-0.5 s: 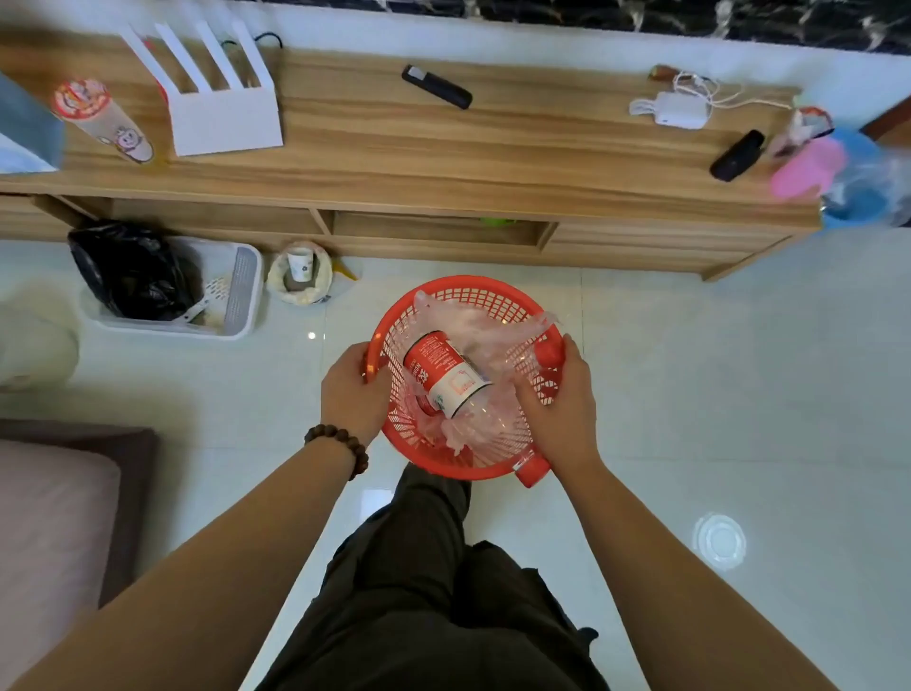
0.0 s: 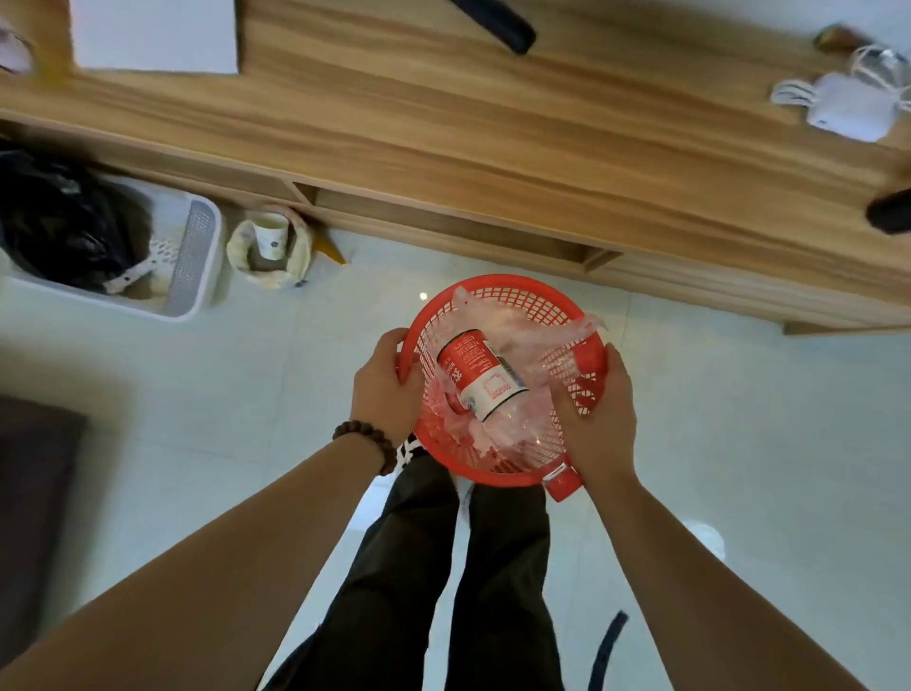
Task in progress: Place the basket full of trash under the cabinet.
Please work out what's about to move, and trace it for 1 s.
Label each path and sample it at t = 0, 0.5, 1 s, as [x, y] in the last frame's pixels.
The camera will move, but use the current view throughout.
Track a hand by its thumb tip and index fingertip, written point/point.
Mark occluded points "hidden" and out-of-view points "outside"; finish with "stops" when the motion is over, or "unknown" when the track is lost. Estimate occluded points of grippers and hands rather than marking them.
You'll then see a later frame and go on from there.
red plastic basket of trash: [501, 380] [503, 309] [506, 301]
left hand: [422, 348]/[415, 332] [465, 302]/[448, 284] [481, 312]/[453, 273]
right hand: [552, 370]/[603, 341] [530, 313]/[560, 288] [527, 318]/[559, 286]

